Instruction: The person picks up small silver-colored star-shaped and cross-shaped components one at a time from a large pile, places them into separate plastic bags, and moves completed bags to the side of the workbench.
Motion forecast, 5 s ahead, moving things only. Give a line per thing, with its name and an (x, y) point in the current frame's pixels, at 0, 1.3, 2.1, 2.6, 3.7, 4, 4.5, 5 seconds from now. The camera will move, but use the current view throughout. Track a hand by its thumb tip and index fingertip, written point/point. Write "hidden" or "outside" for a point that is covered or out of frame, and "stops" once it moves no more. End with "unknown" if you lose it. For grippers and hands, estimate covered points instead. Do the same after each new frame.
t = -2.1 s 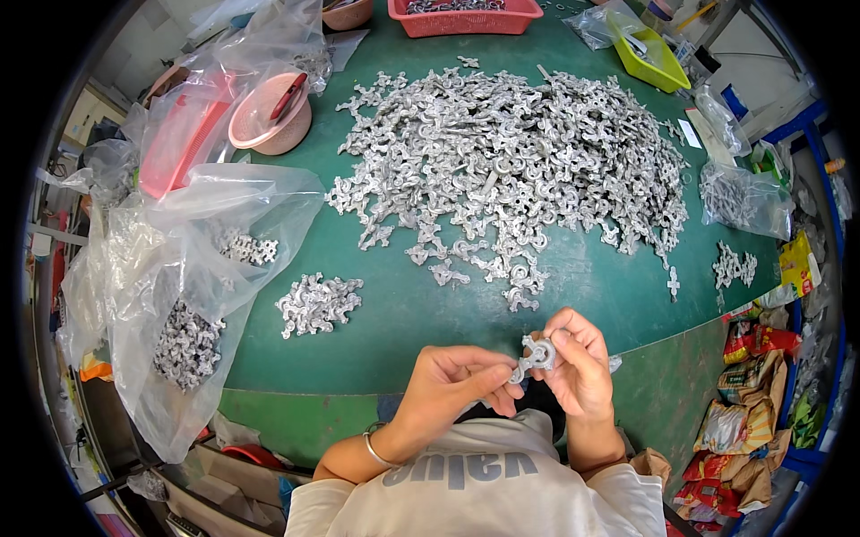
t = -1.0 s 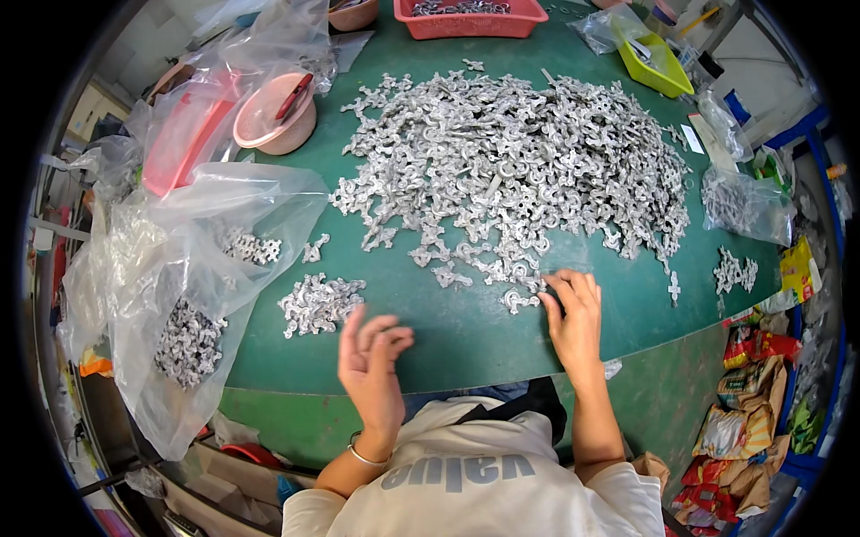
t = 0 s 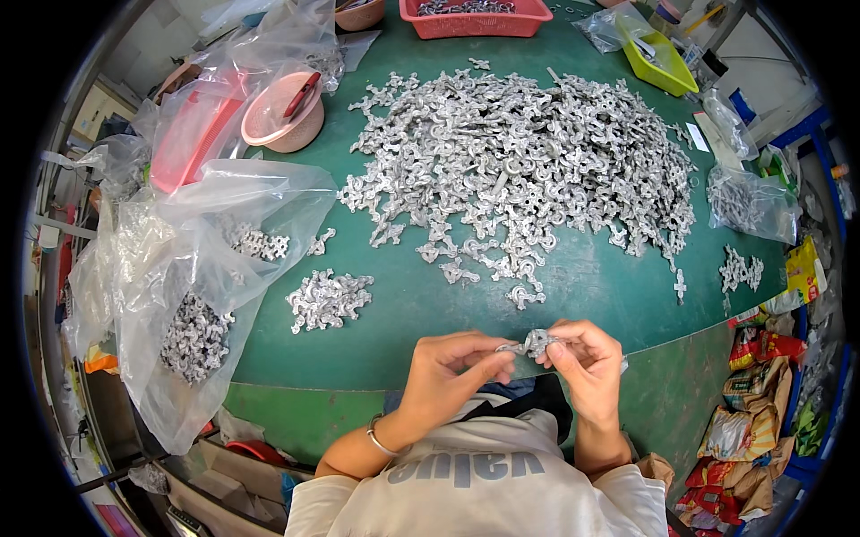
silver cross-shaped component: (321, 242) (336, 256) stops
silver cross-shaped component: hidden (543, 277) (497, 342) (301, 297) hidden hidden hidden hidden
silver cross-shaped component: (524, 297) (524, 297) (524, 297) (534, 292) (516, 349) (535, 351) stops
left hand: (502, 356)/(510, 345) (351, 278)/(349, 270) (473, 345)/(478, 324) (329, 315)/(325, 305) (497, 358)/(506, 333) (518, 358)/(529, 332) (525, 358)/(538, 329) (521, 350)/(533, 336)
right hand: (551, 349)/(545, 332) (553, 296)/(558, 288) (521, 349)/(522, 334) (547, 307)/(554, 294) (528, 359)/(533, 341) (544, 366)/(554, 348) (551, 366)/(561, 349) (553, 360)/(552, 348)

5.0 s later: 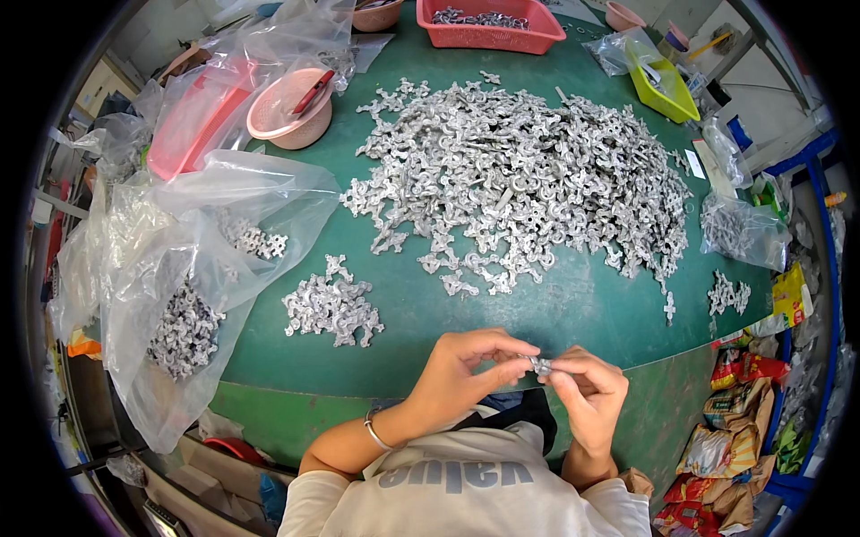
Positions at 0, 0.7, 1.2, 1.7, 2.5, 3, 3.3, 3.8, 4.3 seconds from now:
silver cross-shaped component: (540, 365) (542, 366) (545, 371) (564, 381) stops
left hand: (520, 365)/(532, 351) (519, 351)/(534, 354) (520, 353)/(536, 357) (536, 364)/(552, 367) (539, 379)/(552, 365) (540, 363)/(540, 383) (539, 364)/(541, 386) (541, 381)/(556, 363) (539, 390)/(557, 366)
right hand: (549, 375)/(549, 364) (571, 360)/(555, 358) (588, 377)/(558, 365) (622, 397)/(576, 373) (578, 398)/(578, 383) (605, 371)/(580, 373) (613, 368)/(583, 376) (573, 399)/(582, 391) (578, 401)/(593, 385)

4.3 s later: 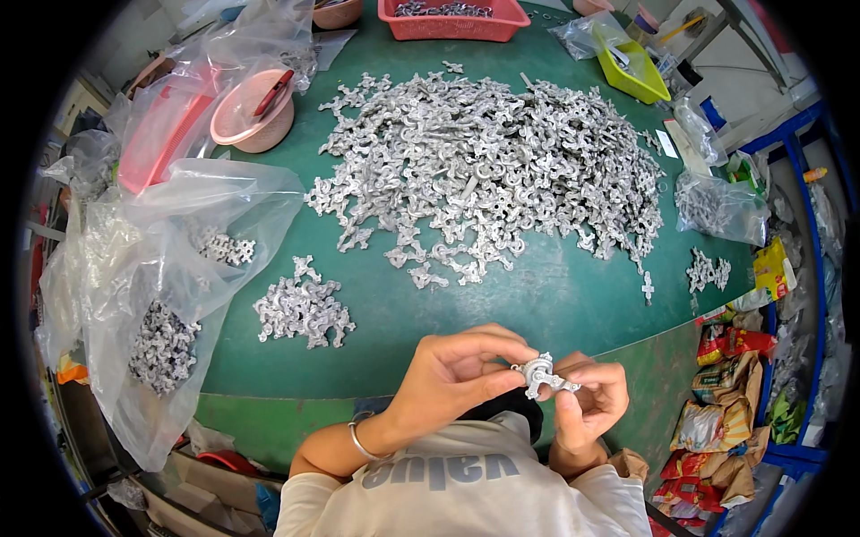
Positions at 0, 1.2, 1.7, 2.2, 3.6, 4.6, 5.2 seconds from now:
silver cross-shaped component: (542, 376) (533, 287) (529, 291) hidden (550, 382) (555, 353) hidden
silver cross-shaped component: hidden hidden (483, 292) (486, 338) (486, 344) (516, 326) (668, 192)
left hand: (515, 380)/(532, 355) (455, 346)/(463, 324) (451, 331)/(451, 298) (480, 351)/(486, 303) (471, 352)/(478, 325) (485, 333)/(491, 311) (468, 311)/(476, 297)
right hand: (557, 389)/(571, 372) (513, 283)/(516, 267) (501, 286)/(500, 289) (516, 320)/(514, 333) (509, 361)/(526, 350) (525, 342)/(535, 330) (676, 208)/(668, 216)

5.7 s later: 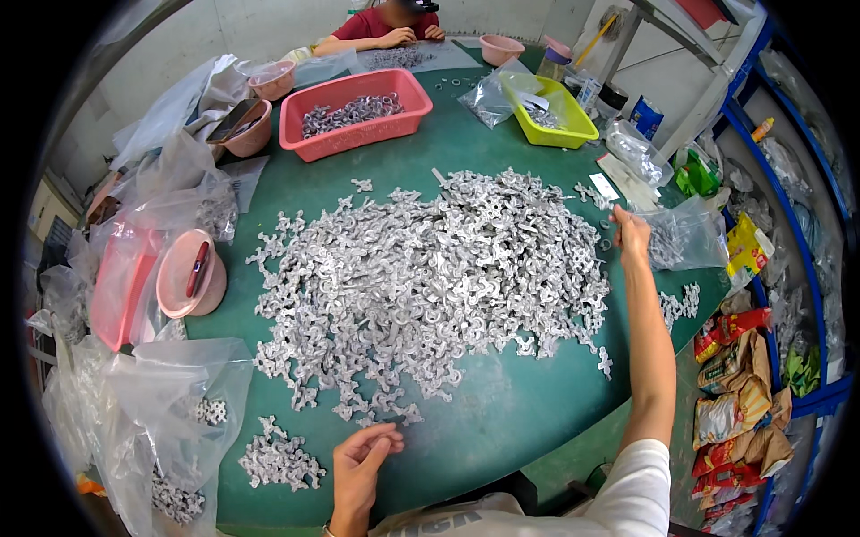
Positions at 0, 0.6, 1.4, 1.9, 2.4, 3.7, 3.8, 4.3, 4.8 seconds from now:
silver cross-shaped component: (602, 203) (583, 208) (583, 208) (583, 208) (583, 208) (583, 208) (583, 208) hidden hidden
silver cross-shaped component: hidden hidden (450, 463) (449, 473) (452, 475) (505, 416) (580, 325) hidden hidden
left hand: (386, 440)/(391, 427) (400, 461)/(406, 447) (434, 483)/(427, 453) (430, 485)/(430, 468) (430, 487)/(431, 471) (431, 470)/(442, 459) (430, 468)/(439, 455) (426, 456)/(434, 445) (432, 474)/(439, 458)
right hand: (614, 208)/(611, 215) (504, 331)/(498, 320) (476, 449)/(471, 446) (472, 467)/(468, 456) (469, 478)/(472, 463) (539, 398)/(536, 406) (602, 322)/(597, 333) (603, 253)/(600, 250) (481, 323)/(464, 309)

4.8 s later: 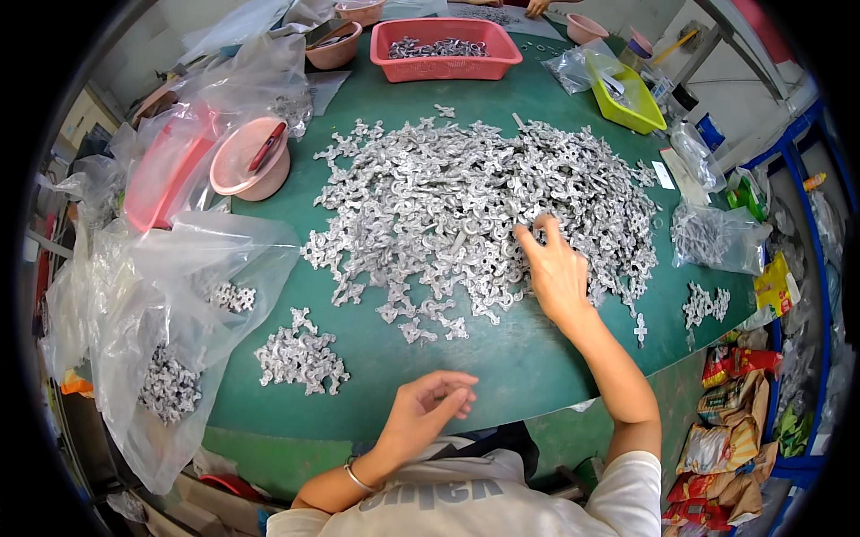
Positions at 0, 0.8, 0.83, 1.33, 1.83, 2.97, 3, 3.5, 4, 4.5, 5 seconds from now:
silver cross-shaped component: hidden (534, 390) (533, 392) (537, 404) (542, 417) (540, 414) (541, 415) (542, 420) hidden hidden hidden
silver cross-shaped component: hidden (482, 381) (481, 384) (489, 395) (488, 400) (497, 400) (498, 401) (508, 400) (507, 399) hidden hidden
left hand: (465, 395)/(475, 379) (462, 393)/(469, 364) (462, 394)/(471, 368) (470, 399)/(481, 380) (465, 399)/(479, 383) (473, 401)/(486, 384) (475, 401)/(488, 383) (485, 394)/(501, 378) (492, 407)/(505, 393) (472, 395)/(484, 384) (468, 392)/(480, 381)
right hand: (539, 255)/(526, 237) (503, 388)/(498, 386) (503, 390)/(499, 390) (508, 395)/(502, 402) (498, 425)/(506, 404) (503, 424)/(517, 402) (503, 425)/(519, 403) (505, 429)/(527, 410) (517, 392)/(501, 369) (514, 272)/(519, 267) (508, 280)/(520, 272)

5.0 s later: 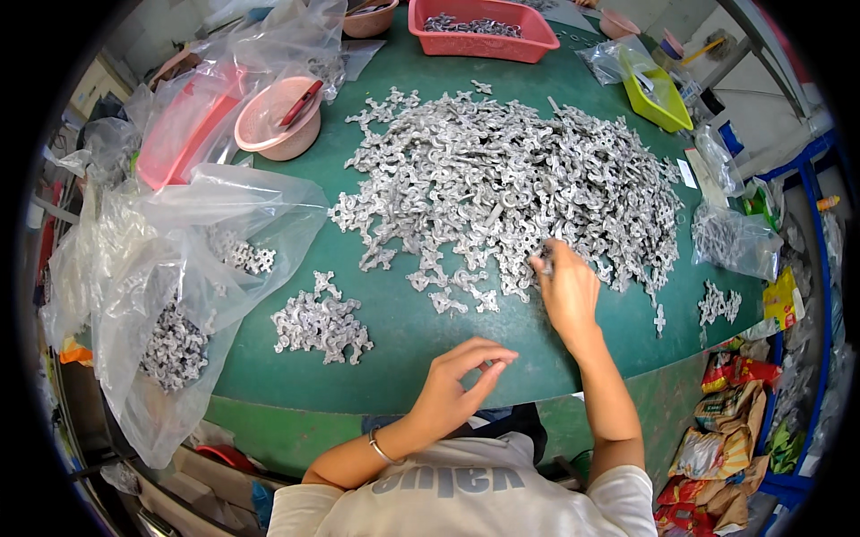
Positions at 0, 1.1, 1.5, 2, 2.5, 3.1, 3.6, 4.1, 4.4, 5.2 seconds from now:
silver cross-shaped component: hidden hidden hidden hidden (481, 314) (488, 361) (488, 363) (493, 366) (530, 373) hidden
left hand: (499, 368)/(512, 356) (318, 297)/(297, 271) (473, 355)/(483, 335) (472, 361)/(481, 338) (454, 348)/(450, 310) (464, 363)/(470, 349) (462, 354)/(464, 370) (467, 354)/(472, 372) (498, 377)/(507, 381) (474, 364)/(485, 350)
right hand: (540, 258)/(552, 252) (564, 305)/(533, 322) (523, 296)/(514, 294) (475, 268)/(490, 265) (499, 324)/(507, 315) (509, 363)/(510, 358) (519, 349)/(513, 370) (530, 352)/(517, 365) (566, 332)/(540, 356) (553, 305)/(549, 293)

